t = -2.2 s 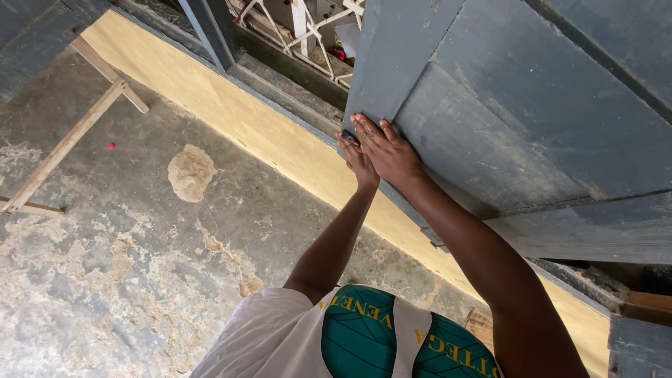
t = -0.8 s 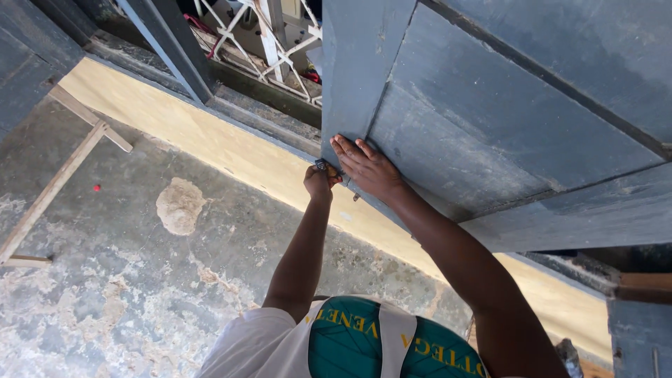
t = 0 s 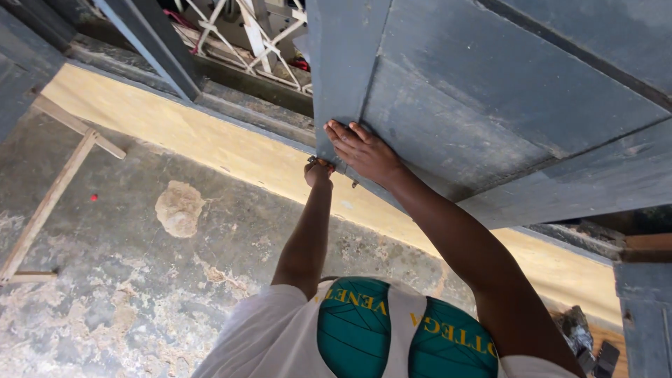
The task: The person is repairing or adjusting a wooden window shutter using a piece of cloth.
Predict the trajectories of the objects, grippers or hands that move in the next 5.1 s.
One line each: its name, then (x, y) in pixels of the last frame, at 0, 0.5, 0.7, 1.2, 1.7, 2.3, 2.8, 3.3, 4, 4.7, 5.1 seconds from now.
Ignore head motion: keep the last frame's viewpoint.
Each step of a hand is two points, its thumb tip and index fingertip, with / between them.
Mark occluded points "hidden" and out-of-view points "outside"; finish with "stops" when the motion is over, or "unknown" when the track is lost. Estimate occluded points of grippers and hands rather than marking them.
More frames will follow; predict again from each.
dark multicolored cloth: (320, 165) (325, 170) (335, 170) (331, 167) (336, 167) (333, 165) (339, 166) (324, 164) (331, 171) (334, 164) (345, 161)
left hand: (315, 157)/(318, 158) (324, 161)/(324, 166) (334, 170)/(336, 168) (335, 169)/(333, 161) (339, 168)/(336, 161) (335, 168)/(335, 158) (334, 162)/(333, 161) (323, 162)/(321, 159) (324, 164)/(322, 164) (333, 162)/(333, 159) (345, 164)/(342, 163)
right hand: (343, 151)/(331, 130) (342, 151)/(332, 131) (340, 152)/(333, 133) (337, 150)/(332, 134) (339, 151)/(335, 137) (339, 153)/(334, 139) (351, 137)/(352, 128) (355, 142)/(352, 133) (358, 143)/(354, 130) (401, 202)/(402, 199) (449, 178)/(444, 175)

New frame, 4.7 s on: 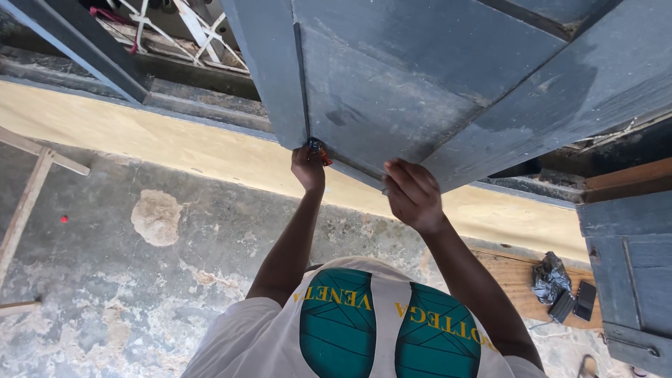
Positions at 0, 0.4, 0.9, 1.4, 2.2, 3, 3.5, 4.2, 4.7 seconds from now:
dark multicolored cloth: (318, 151) (328, 147) (319, 150) (322, 148) (323, 148) (321, 155) (329, 152) (362, 156) (354, 156)
left hand: (317, 149)/(317, 146) (329, 151)/(326, 150) (319, 151)/(320, 152) (326, 151)/(328, 153) (309, 130)/(297, 116) (382, 122)/(375, 76) (415, 85)/(435, 24) (381, 128)/(383, 91) (367, 133)/(379, 116)
right hand: (386, 181)/(387, 178) (431, 153)/(426, 150) (447, 159)/(535, 167) (360, 185)/(352, 169) (322, 167)/(320, 147) (320, 163)/(314, 147) (336, 172)/(328, 150) (363, 181)/(358, 156) (355, 179)/(350, 152)

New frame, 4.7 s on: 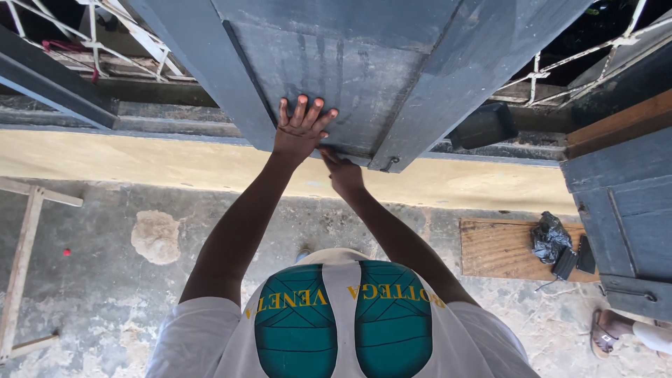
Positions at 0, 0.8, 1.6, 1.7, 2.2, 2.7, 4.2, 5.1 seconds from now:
dark multicolored cloth: (326, 152) (344, 153) (349, 153) (331, 148) (363, 155) (366, 146) (368, 158) (354, 169)
left hand: (330, 128)/(335, 109) (332, 130)/(338, 114) (331, 130)/(335, 113) (331, 130)/(335, 115) (324, 125)/(331, 116) (327, 128)/(332, 117) (328, 128)/(333, 117) (331, 153)/(338, 131)
right hand: (332, 175)/(320, 149) (343, 166)/(338, 156) (340, 168)/(339, 161) (323, 164)/(324, 159) (352, 160)/(352, 158) (359, 155)/(357, 145) (363, 165)/(357, 153) (364, 172)/(371, 163)

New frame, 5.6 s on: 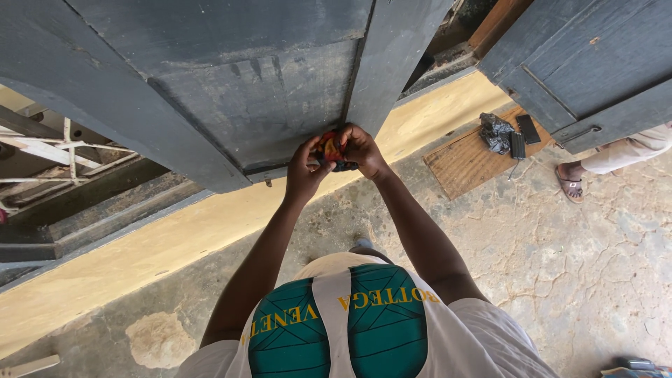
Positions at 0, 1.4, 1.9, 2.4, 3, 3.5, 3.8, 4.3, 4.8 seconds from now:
dark multicolored cloth: (332, 151) (323, 156) (332, 148) (335, 149) (333, 146) (339, 157) (333, 151) (342, 162) (341, 166)
left hand: (333, 162)/(319, 136) (333, 169)/(329, 150) (341, 161)/(334, 144) (342, 155)/(338, 153) (343, 155)/(339, 150) (342, 151)/(345, 152) (339, 157)/(336, 149) (342, 155)/(339, 155) (334, 153)/(342, 154)
right hand: (346, 158)/(344, 142) (357, 131)/(362, 131) (346, 137)/(349, 136) (360, 121)/(357, 116) (357, 118)/(356, 114) (360, 118)/(359, 115) stops

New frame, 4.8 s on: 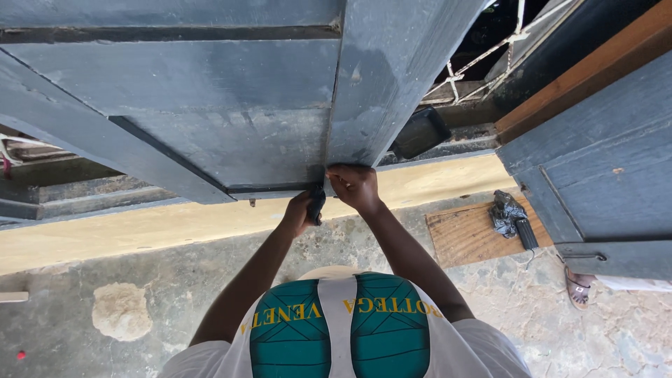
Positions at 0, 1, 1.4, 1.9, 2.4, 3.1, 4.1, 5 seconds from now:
dark multicolored cloth: (315, 205) (313, 200) (319, 193) (323, 190) (320, 199) (321, 196) (308, 188) (256, 167)
left hand: (312, 190)/(319, 193) (309, 191)/(318, 192) (319, 195)/(322, 186) (325, 202)/(321, 199) (316, 189)/(326, 192) (329, 204)/(323, 192) (303, 189)/(297, 185) (258, 172)/(251, 167)
right hand: (330, 173)/(330, 171) (326, 173)/(326, 170) (331, 176)/(331, 172) (335, 177)/(333, 174) (338, 188)/(337, 184) (351, 208)/(349, 206) (361, 205)/(358, 203) (365, 193)/(363, 193)

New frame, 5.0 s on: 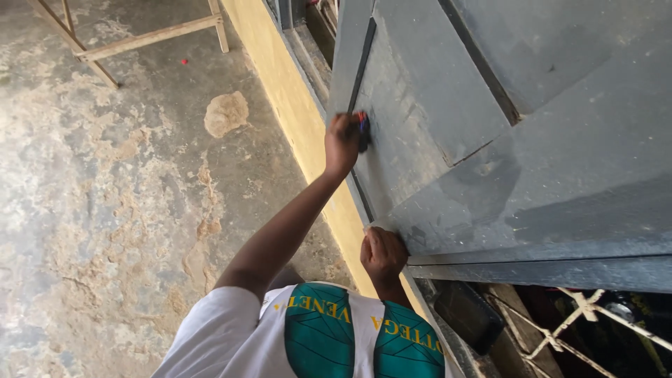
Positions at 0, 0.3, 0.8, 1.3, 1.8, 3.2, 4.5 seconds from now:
dark multicolored cloth: (361, 129) (368, 172) (359, 159) (401, 204) (403, 183) (400, 206) (341, 197)
left hand: (357, 133)/(359, 124) (363, 174)/(367, 163) (353, 160)/(357, 154) (392, 211)/(402, 204) (399, 191)/(402, 183) (395, 218)/(399, 208) (334, 195)/(339, 185)
right hand: (370, 230)/(369, 228) (367, 223)/(367, 221) (411, 237)/(410, 245) (424, 270)/(418, 272) (422, 278)/(420, 282) (404, 257)/(401, 251) (358, 216)/(361, 193)

